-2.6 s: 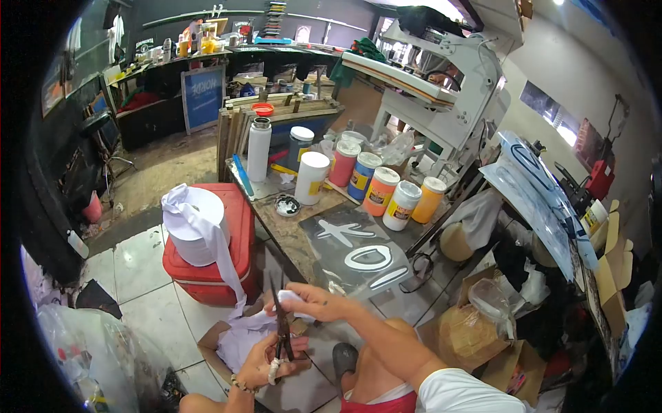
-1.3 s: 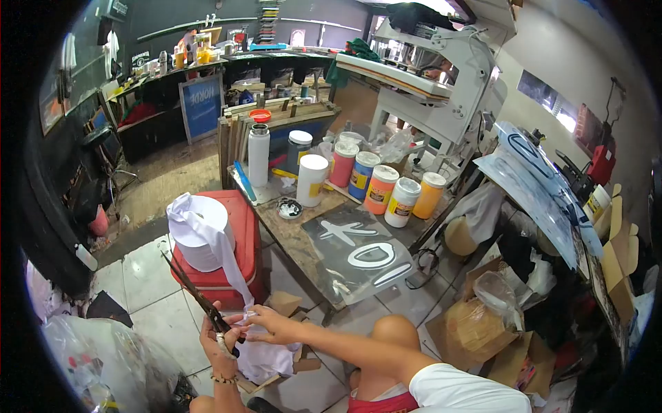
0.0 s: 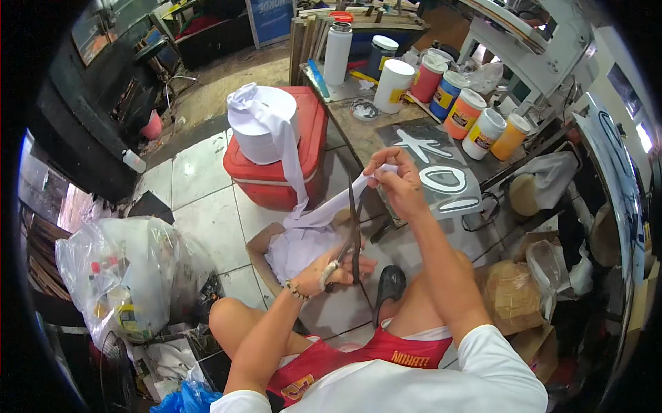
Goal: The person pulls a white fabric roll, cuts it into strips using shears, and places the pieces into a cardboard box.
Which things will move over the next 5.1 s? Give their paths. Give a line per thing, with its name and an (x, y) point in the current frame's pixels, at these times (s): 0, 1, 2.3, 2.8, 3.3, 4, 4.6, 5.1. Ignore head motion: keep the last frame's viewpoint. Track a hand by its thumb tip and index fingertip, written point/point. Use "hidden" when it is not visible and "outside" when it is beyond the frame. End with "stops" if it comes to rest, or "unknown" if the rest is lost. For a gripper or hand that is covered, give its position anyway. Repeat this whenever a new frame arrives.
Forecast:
large metal shears: (355, 235) (339, 232) (336, 229) (318, 214) (232, 195) (232, 195) (226, 195) (238, 192)
long white fabric strip: (305, 215) (305, 212) (304, 203) (298, 199) (293, 200) (285, 192) stops
left hand: (352, 273)/(363, 242) (349, 280)/(351, 234) (335, 258)/(344, 236) (331, 258)/(329, 225) (261, 218)/(249, 195) (260, 218)/(243, 193) (255, 219)/(237, 197) (261, 220)/(241, 196)
right hand: (379, 170)/(377, 154) (360, 200)/(359, 201) (351, 206)/(330, 193) (337, 213)/(322, 203) (296, 241)/(296, 225) (323, 268)/(312, 243) (299, 262)/(296, 241) (297, 231)/(306, 219)

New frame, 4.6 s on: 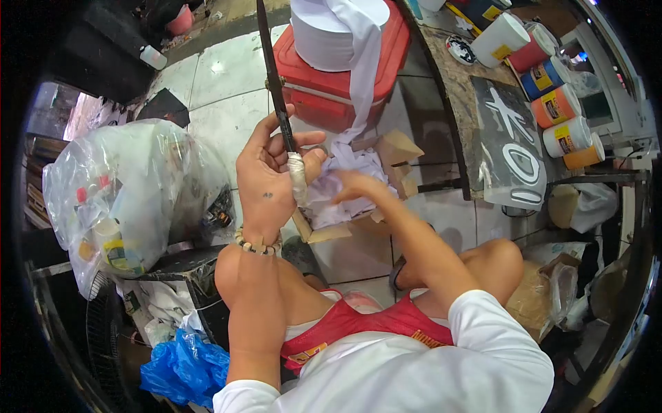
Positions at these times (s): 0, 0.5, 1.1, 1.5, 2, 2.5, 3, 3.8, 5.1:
large metal shears: (279, 103) (299, 103) (295, 101) (322, 108) (385, 146) (420, 168) (395, 172) (384, 162) (445, 234)
long white fabric strip: (359, 119) (359, 119) (359, 119) (374, 116) (445, 142) (471, 161) (449, 154) (429, 134) (404, 180)
left hand: (322, 151)/(295, 109) (329, 152)/(300, 109) (322, 150)/(295, 110) (344, 158)/(323, 115) (393, 197)/(391, 144) (416, 224)/(419, 177) (401, 213)/(403, 164) (389, 193)/(386, 152) (426, 288)/(439, 240)
right hand: (336, 198)/(336, 171) (346, 163)/(359, 150) (338, 191)/(343, 179) (373, 173)/(362, 165) (424, 214)/(418, 207) (446, 229)/(439, 215) (431, 214)/(424, 184) (428, 186)/(428, 180) (493, 134)/(492, 126)

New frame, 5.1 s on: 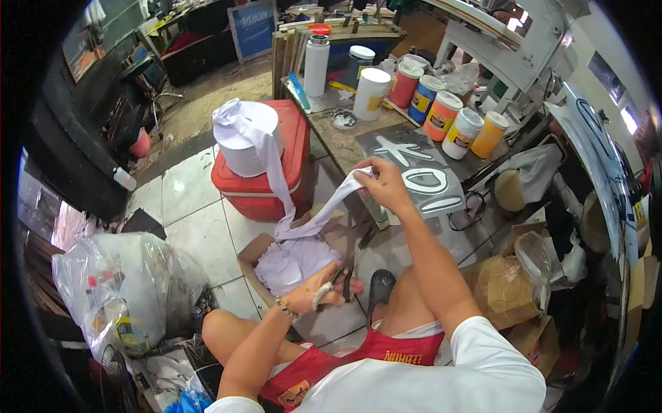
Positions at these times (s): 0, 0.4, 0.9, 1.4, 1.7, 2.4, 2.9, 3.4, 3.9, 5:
large metal shears: (348, 258) (318, 239) (326, 243) (328, 242) (326, 242) (328, 246) (322, 243) (256, 210) (274, 221) (319, 243)
long white fabric strip: (290, 229) (282, 224) (289, 227) (306, 219) (306, 223) (289, 230) (281, 234) (274, 218) (298, 231) (279, 233)
left hand: (344, 300)/(352, 266) (330, 269)/(331, 237) (332, 279)/(331, 247) (333, 281)/(335, 247) (335, 281)/(335, 246) (335, 282)/(337, 251) (331, 276)/(332, 242) (277, 246)/(269, 212) (290, 261)/(289, 225) (328, 276)/(329, 240)
right hand: (355, 174)/(355, 169) (349, 185)/(347, 175) (368, 188)/(359, 181) (349, 200)/(336, 187) (345, 203)/(329, 184) (341, 207)/(329, 200) (335, 222)/(319, 213) (297, 238)/(294, 225) (305, 186)/(310, 182) (361, 207)/(349, 164)

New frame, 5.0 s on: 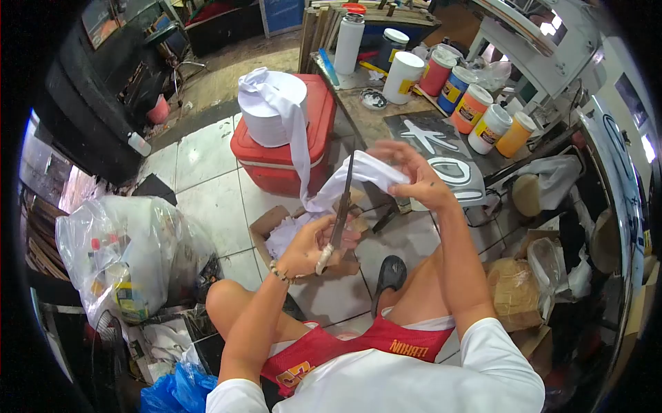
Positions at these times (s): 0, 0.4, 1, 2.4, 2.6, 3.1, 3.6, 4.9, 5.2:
large metal shears: (341, 219) (349, 222) (345, 213) (256, 175) (267, 178) (366, 231) (341, 212) (350, 221) (347, 222)
long white fabric strip: (307, 201) (325, 199) (330, 179) (308, 184) (305, 180) (318, 201) (317, 199) (328, 188) (329, 186)
left hand: (348, 254)/(351, 217) (355, 262)/(358, 227) (350, 259)/(354, 215) (282, 211)/(274, 176) (289, 221)/(283, 184) (359, 264)/(376, 240) (348, 256)/(353, 214) (353, 266)/(362, 225) (355, 262)/(360, 218)
right hand: (391, 185)/(382, 140) (371, 175)/(365, 181) (359, 182)/(347, 177) (294, 223)/(299, 209) (301, 197)/(311, 191) (384, 154)/(392, 146) (386, 182)/(387, 146) (364, 189)/(346, 182) (357, 197)/(342, 196)

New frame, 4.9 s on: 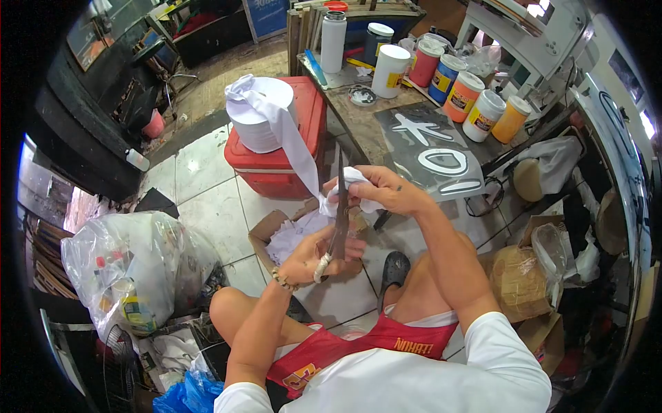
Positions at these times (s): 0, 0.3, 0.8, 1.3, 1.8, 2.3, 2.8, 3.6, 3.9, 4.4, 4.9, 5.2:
large metal shears: (340, 222) (337, 223) (337, 218) (332, 215) (250, 182) (319, 222) (343, 216) (335, 216) (341, 219) (347, 217) (338, 222) (335, 216)
left hand: (346, 267)/(354, 225) (348, 263)/(351, 219) (345, 257)/(350, 220) (341, 248)/(342, 219) (277, 212)/(269, 184) (322, 253)/(331, 215) (346, 250)/(359, 218) (340, 255)/(345, 216) (346, 259)/(351, 222) (350, 264)/(356, 225) (344, 262)/(349, 222) (345, 257)/(348, 219)
right hand: (351, 189)/(333, 183) (345, 198)/(330, 197) (345, 197)/(332, 198) (340, 195)/(334, 199) (292, 227)/(295, 213) (342, 149)/(352, 142) (390, 154)/(374, 143) (366, 178)/(358, 165) (359, 179)/(360, 181) (359, 176)/(349, 173) (347, 183)/(334, 184) (342, 188)/(330, 191)

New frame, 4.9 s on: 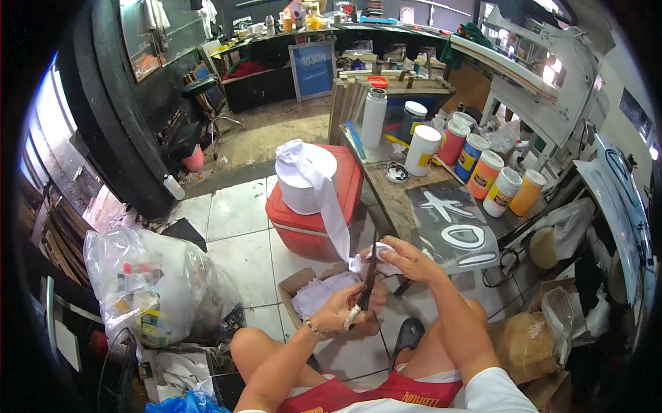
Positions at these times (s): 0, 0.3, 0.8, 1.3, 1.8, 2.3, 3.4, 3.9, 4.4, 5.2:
large metal shears: (368, 284) (367, 279) (366, 278) (308, 249) (324, 251) (369, 270) (371, 275) (371, 275) (376, 275) (391, 283)
long white fabric strip: (344, 253) (350, 246) (350, 248) (354, 241) (350, 234) (360, 238) (359, 236) (357, 235) (358, 238) (368, 226)
left hand: (370, 317)/(377, 286) (371, 313)/(377, 283) (368, 310)/(372, 281) (332, 273)/(320, 246) (332, 278)/(325, 251) (375, 302)/(360, 276) (380, 312)/(360, 287) (381, 309)/(360, 288) (385, 311)/(366, 288) (377, 320)/(393, 294)
right hand: (381, 252)/(370, 252) (376, 256)/(365, 257) (376, 259)/(370, 259) (332, 284)/(328, 269) (347, 261)/(350, 251) (381, 247)/(369, 248) (383, 237)/(375, 248) (383, 235)/(373, 249) (381, 239)/(376, 252) (423, 215)/(421, 201)

